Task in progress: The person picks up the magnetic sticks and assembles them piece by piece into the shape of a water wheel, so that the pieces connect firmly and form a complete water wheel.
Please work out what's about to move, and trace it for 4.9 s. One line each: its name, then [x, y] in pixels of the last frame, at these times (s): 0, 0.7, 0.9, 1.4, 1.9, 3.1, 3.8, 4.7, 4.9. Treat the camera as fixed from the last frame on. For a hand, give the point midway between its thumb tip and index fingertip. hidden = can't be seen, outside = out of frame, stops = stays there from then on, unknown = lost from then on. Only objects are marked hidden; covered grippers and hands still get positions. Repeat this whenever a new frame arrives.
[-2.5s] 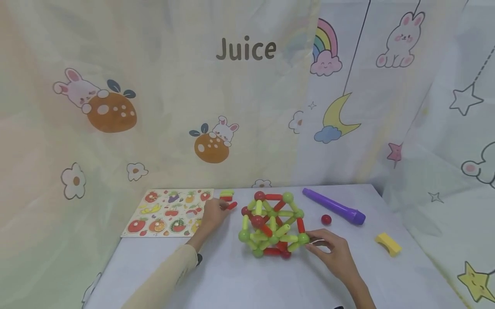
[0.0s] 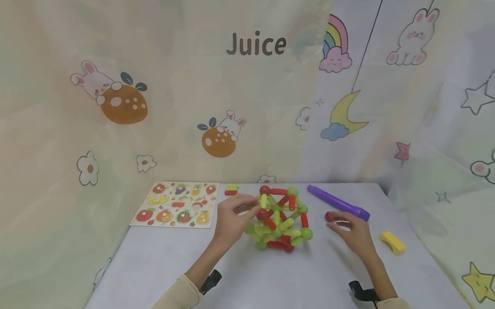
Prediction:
red magnetic ball: [329, 216] [330, 218] [324, 213] [299, 215] [294, 215] stops
red magnetic stick: [230, 192] [230, 192] [230, 192] [230, 192] [230, 192] [230, 192] [231, 193] [243, 204] [249, 214]
left hand: [263, 205] [263, 215] [263, 215] [264, 216] [264, 216] [229, 196] [229, 197] [242, 209] [246, 217]
right hand: [332, 221] [331, 219] [326, 214] [303, 216] [297, 217] [308, 231] stops

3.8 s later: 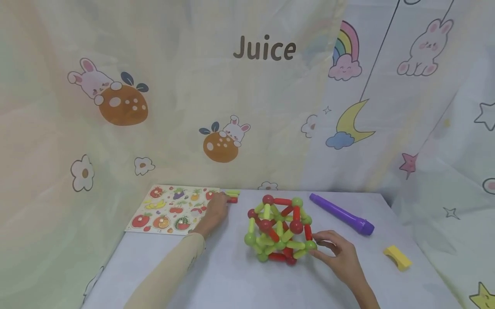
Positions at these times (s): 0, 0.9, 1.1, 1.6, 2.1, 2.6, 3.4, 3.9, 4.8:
red magnetic stick: [231, 200] [244, 213] [251, 225] [253, 231] stops
lime green magnetic stick: [233, 195] [233, 195] [233, 195] [233, 195] [233, 195] [233, 195] [233, 195] [233, 196] [244, 200]
left hand: [228, 204] [243, 218] [248, 227] [254, 232] [259, 233] [263, 232] [247, 214] [227, 196] [241, 206]

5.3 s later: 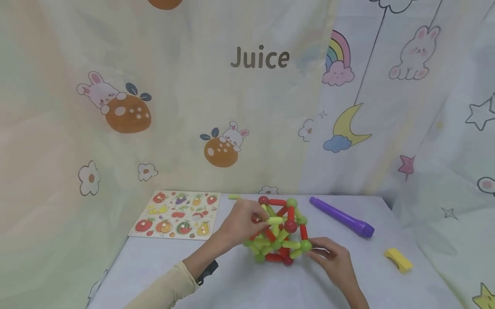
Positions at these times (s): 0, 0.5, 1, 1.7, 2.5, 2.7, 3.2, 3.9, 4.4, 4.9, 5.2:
lime green magnetic stick: [234, 197] [234, 197] [234, 197] [235, 197] [235, 197] [235, 203] [235, 248] [247, 251] [246, 262] [272, 286] [279, 287]
left hand: [272, 224] [278, 228] [278, 228] [249, 198] [231, 200] [231, 205] [233, 252] [252, 259] [253, 269] [274, 292] [282, 294]

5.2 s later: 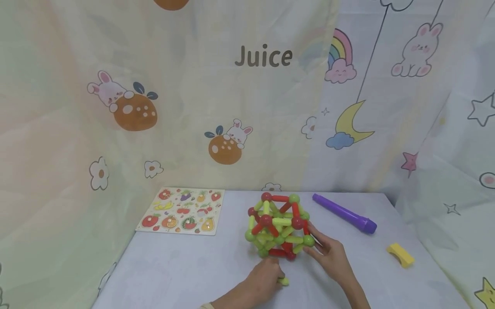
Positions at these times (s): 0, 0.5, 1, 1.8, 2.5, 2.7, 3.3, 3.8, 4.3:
lime green magnetic stick: [282, 281] [280, 280] [280, 280] [280, 280] [279, 279] [280, 278] [310, 233] [306, 230] hidden
left hand: [285, 287] [282, 271] [255, 226] [256, 230] stops
right hand: [307, 238] [307, 238] [307, 237] [294, 275] [280, 284] [281, 284] [312, 240] [308, 236] unknown

